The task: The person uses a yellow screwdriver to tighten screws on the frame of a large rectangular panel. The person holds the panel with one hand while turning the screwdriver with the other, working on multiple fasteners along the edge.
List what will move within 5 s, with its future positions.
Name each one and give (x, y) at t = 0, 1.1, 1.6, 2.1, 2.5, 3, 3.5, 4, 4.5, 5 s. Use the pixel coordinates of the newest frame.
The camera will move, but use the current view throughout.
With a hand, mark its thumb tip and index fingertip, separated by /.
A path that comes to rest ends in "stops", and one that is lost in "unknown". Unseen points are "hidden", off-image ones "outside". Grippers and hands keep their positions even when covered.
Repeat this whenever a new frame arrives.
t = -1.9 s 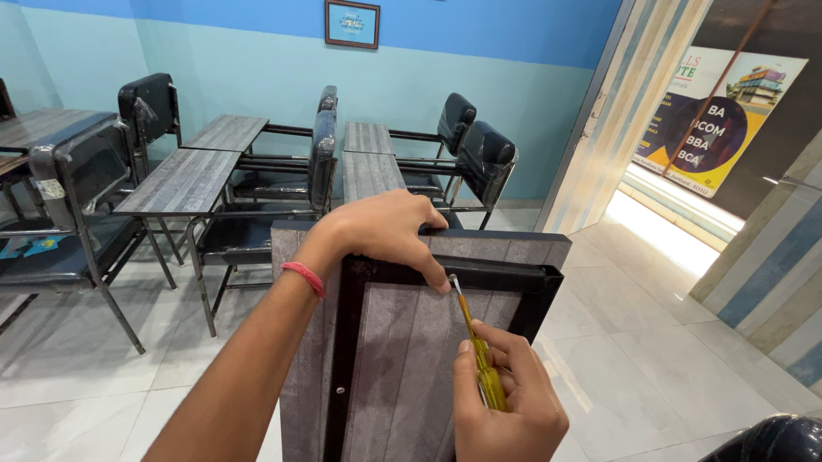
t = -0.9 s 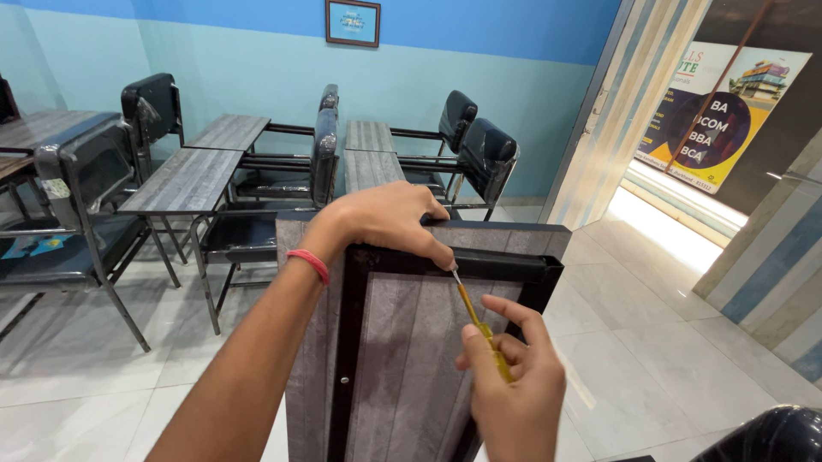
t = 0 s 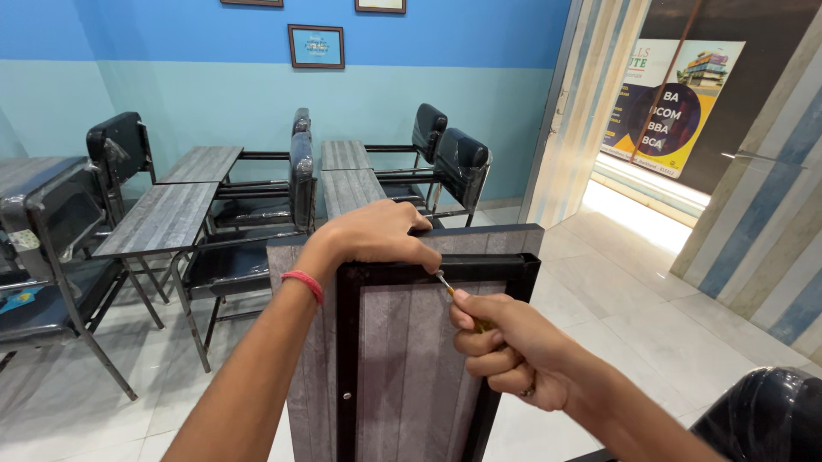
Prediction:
yellow screwdriver: (470, 314) (491, 334) (482, 348) (508, 352) (501, 343) (486, 351) (485, 345) (506, 361) (498, 351) (485, 364)
grey wood-grain panel with black metal frame: (405, 353) (404, 352) (402, 352) (400, 337) (404, 335) (398, 343) stops
left hand: (429, 269)/(419, 234) (429, 270)/(417, 226) (425, 277)/(410, 235) (421, 286)/(406, 255) (423, 289)/(411, 245) (427, 284)/(406, 257) (429, 288)/(412, 244) (426, 277)/(414, 245) (428, 275)/(398, 265) (429, 275)/(398, 265)
right hand: (462, 289)/(471, 325) (481, 335)/(497, 334) (479, 371)/(493, 337) (525, 360)/(517, 339) (517, 369)/(519, 344) (504, 375)/(506, 355) (497, 372)/(499, 342) (528, 367)/(530, 366) (515, 357)/(519, 353) (501, 364)/(503, 362)

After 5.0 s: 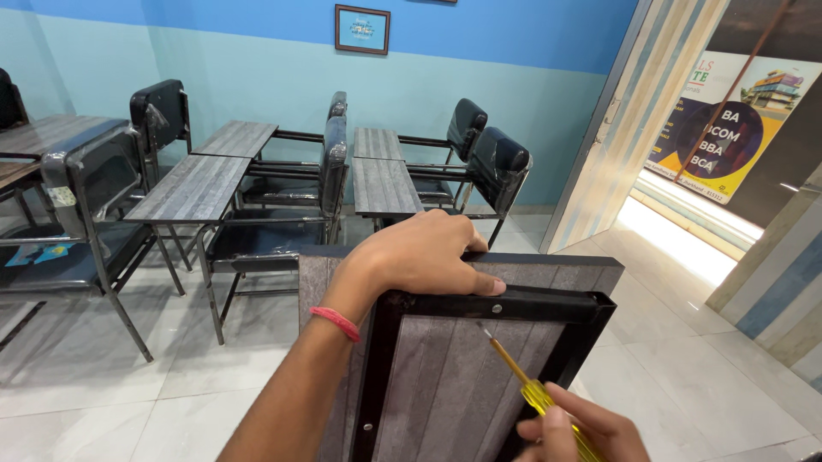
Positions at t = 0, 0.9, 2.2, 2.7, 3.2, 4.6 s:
yellow screwdriver: (532, 389) (528, 376) (535, 375) (521, 374) (539, 381) (519, 378)
left hand: (494, 290)/(454, 271) (499, 294)/(451, 267) (474, 325)/(454, 274) (482, 323)/(446, 272) (478, 323)/(446, 277) (474, 328)/(454, 273)
right hand: (552, 393)/(551, 389) (539, 393)/(552, 395) (525, 376)/(536, 351) (518, 383)/(512, 387) (532, 381)/(524, 376) (521, 376)/(502, 383)

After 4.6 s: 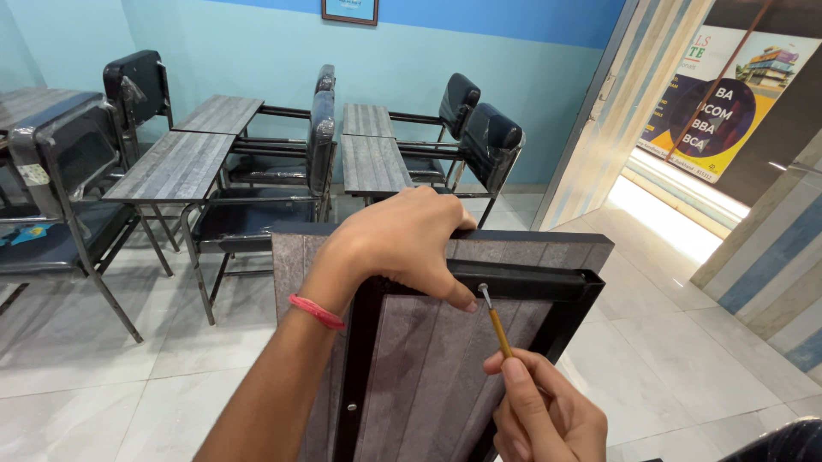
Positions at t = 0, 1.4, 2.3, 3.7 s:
yellow screwdriver: (509, 357) (514, 357) (538, 356) (541, 352)
left hand: (465, 308)/(445, 253) (464, 312)/(446, 253) (471, 291)/(458, 221) (473, 287)/(458, 221)
right hand: (511, 355)/(492, 361) (514, 361)/(497, 361) (524, 362)/(543, 312) (540, 381)/(550, 377)

